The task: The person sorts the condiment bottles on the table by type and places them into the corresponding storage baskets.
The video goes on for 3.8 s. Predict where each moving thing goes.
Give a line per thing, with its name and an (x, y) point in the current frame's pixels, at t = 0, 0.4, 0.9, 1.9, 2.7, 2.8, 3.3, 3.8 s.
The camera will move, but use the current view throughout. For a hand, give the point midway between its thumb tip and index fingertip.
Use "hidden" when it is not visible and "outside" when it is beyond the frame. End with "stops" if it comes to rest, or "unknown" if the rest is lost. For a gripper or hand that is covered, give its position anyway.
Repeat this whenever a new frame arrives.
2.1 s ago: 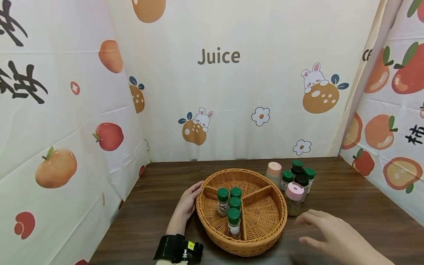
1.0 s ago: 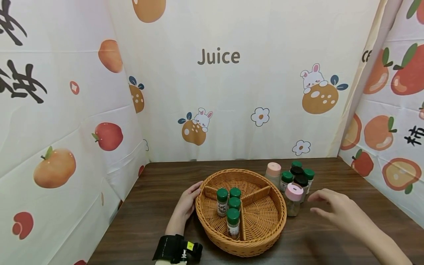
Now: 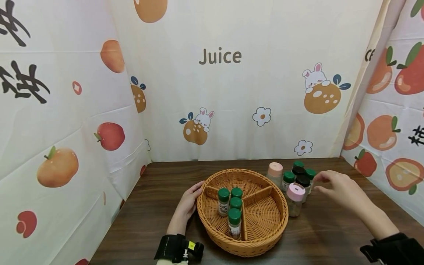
right hand: (316, 188) (314, 177) (312, 172) (309, 173) stops

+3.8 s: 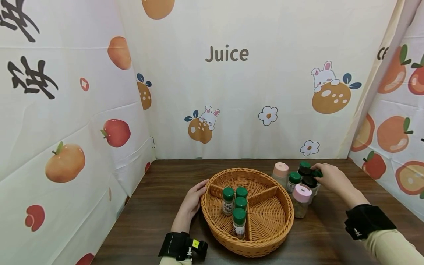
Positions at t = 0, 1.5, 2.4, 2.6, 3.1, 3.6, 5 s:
green-capped spice bottle: (317, 182) (320, 180) (325, 174) (326, 173) (327, 171) (327, 168) (307, 176)
right hand: (316, 175) (320, 172) (326, 166) (327, 165) (326, 163) (327, 161) (306, 170)

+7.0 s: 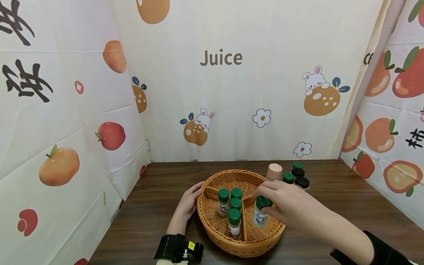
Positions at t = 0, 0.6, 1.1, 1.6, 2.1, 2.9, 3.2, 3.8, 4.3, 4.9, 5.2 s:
green-capped spice bottle: (261, 212) (246, 219) (230, 218) (219, 202) (222, 202) (222, 215) stops
right hand: (257, 211) (245, 216) (234, 211) (217, 198) (215, 197) (214, 209) (220, 209) (226, 206) (243, 197) (274, 186) (287, 189)

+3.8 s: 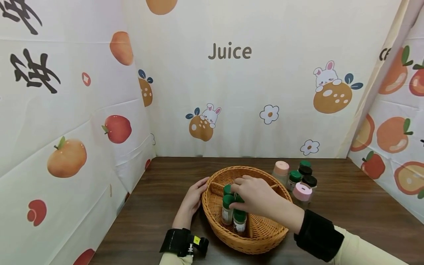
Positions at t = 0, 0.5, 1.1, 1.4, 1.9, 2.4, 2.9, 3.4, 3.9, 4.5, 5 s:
pink-capped glass jar: (301, 198) (301, 198) (301, 198) (301, 198) (303, 200) (304, 198) (306, 196) (307, 189) (299, 180) (285, 175) (273, 171)
right hand: (232, 203) (249, 194) (281, 184) (295, 188) (300, 189) (300, 188) (303, 184) (304, 177) (298, 168) (284, 164) (273, 162)

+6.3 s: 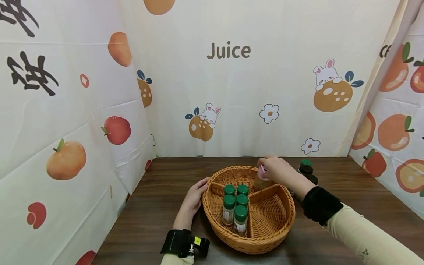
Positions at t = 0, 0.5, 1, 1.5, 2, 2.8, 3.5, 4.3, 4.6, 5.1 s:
right hand: (261, 172) (265, 172) (275, 172) (280, 179) (285, 185) (292, 201) (306, 204) (327, 187) (328, 180) (319, 174)

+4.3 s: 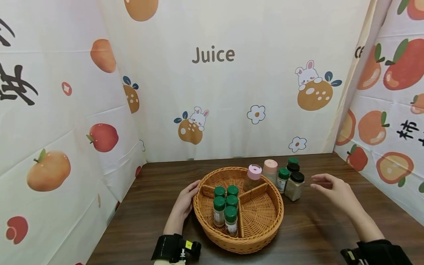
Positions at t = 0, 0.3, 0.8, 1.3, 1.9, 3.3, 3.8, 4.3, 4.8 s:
black-capped square spice jar: (295, 187) (295, 187) (295, 187) (294, 186) (295, 189) (271, 183) (266, 191) stops
right hand: (313, 183) (314, 176) (305, 171) (295, 177) (296, 179) (272, 172) (266, 180) (266, 181) (281, 174)

